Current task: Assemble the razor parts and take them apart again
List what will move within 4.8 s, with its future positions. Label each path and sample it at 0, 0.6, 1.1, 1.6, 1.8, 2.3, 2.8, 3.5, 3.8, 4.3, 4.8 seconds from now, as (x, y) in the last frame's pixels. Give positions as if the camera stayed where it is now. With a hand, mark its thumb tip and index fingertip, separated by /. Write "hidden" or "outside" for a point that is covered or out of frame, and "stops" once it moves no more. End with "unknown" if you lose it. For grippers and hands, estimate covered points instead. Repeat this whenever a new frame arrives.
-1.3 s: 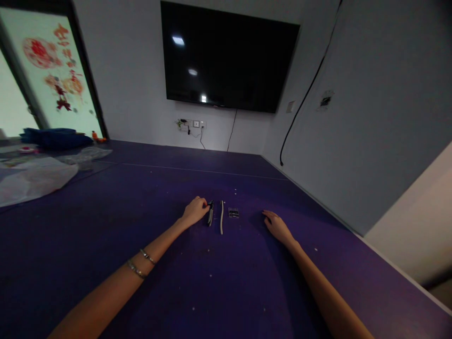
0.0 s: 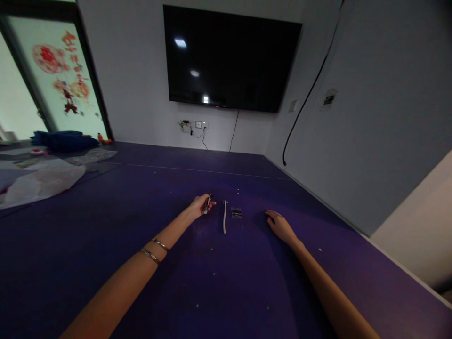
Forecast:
black and silver razor handle: (208, 205) (205, 209) (204, 212) (204, 213) (204, 211) (208, 211) (217, 214) (209, 208) (207, 207) (206, 208) (207, 204)
white long-handled brush: (225, 217) (225, 217) (225, 217) (225, 217) (225, 217) (225, 217) (225, 217) (225, 217) (225, 217) (225, 217) (235, 204)
black razor head: (210, 197) (209, 201) (208, 203) (209, 204) (208, 198) (212, 198) (221, 202) (217, 206) (215, 209) (215, 214) (215, 214)
left hand: (211, 197)/(211, 200) (208, 199)/(210, 205) (208, 202)/(207, 207) (208, 204)/(207, 207) (209, 198)/(208, 205) (213, 200)/(212, 210) (221, 206)/(219, 217) (213, 195)/(214, 205) (211, 194)/(213, 204) (209, 194)/(213, 204) (208, 195)/(216, 196)
right hand: (269, 218)/(263, 213) (269, 218)/(263, 213) (269, 218)/(263, 213) (269, 218)/(264, 213) (269, 218)/(264, 213) (270, 214)/(265, 207) (226, 201)/(222, 200) (219, 206)/(216, 206) (215, 209)/(212, 207) (222, 215)/(221, 207) (237, 204)/(234, 195)

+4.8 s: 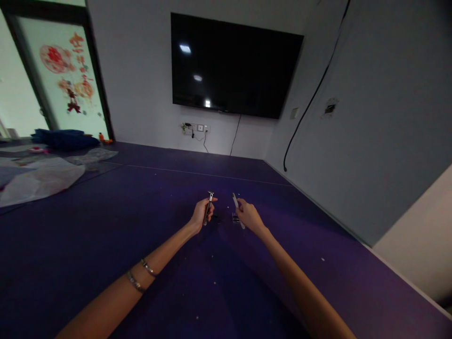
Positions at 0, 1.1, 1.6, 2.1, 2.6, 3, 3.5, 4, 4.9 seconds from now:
black and silver razor handle: (208, 208) (225, 209) stops
white long-handled brush: (239, 211) (253, 189) (253, 183) (255, 180) (256, 181) (256, 181) (257, 179) (259, 177) (256, 181)
left hand: (210, 200)/(217, 200) (232, 211)/(227, 208) stops
right hand: (238, 209)/(236, 200) (258, 206)/(251, 202) (258, 205)/(250, 200) (257, 204)/(249, 200) (257, 204)/(249, 199) (257, 205)/(249, 200) (257, 203)/(249, 198) (258, 201)/(250, 196) (257, 204)/(248, 200)

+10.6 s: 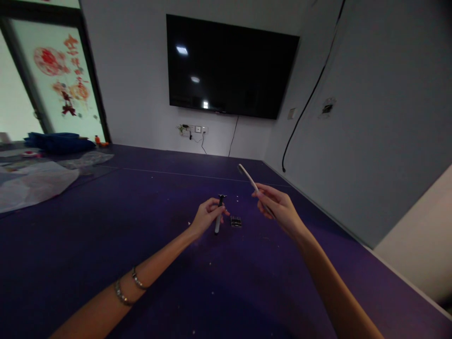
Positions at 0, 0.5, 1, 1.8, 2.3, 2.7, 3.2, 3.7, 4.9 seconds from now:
white long-handled brush: (256, 190) (248, 212) (243, 226) (241, 226) (235, 230) (236, 229) stops
left hand: (226, 207)/(223, 206) (217, 200)/(221, 204) (220, 205)/(222, 205) (223, 208)/(224, 208) (222, 208)/(223, 207) (223, 209)/(224, 208) (225, 210)/(225, 208) stops
right hand: (259, 194)/(252, 185) (247, 211)/(243, 199) (242, 226)/(237, 212) (240, 227)/(237, 213) (236, 230)/(234, 216) (235, 227)/(235, 213) stops

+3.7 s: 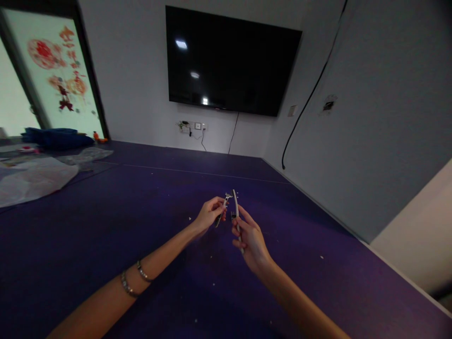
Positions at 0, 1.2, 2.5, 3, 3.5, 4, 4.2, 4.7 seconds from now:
white long-handled brush: (238, 220) (239, 221) (238, 221) (236, 226) (230, 229) (226, 230) (241, 205) (256, 198)
right hand: (235, 221)/(236, 207) (236, 223)/(237, 208) (235, 225)/(236, 210) (234, 227)/(235, 212) (228, 228)/(230, 214) (225, 231)/(227, 216) (240, 207)/(240, 197) (256, 198)/(254, 198)

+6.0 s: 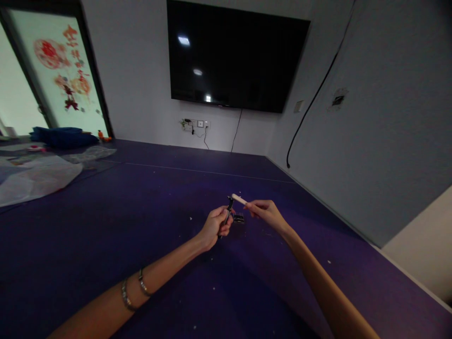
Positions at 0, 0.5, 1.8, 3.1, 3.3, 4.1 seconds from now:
white long-handled brush: (249, 205) (251, 208) (245, 215) (250, 215) (251, 225) (234, 230)
right hand: (248, 205)/(246, 212) (248, 207)/(246, 213) (251, 220)/(239, 213) (256, 219)/(244, 212) (255, 227)/(243, 221) (231, 224)/(230, 228)

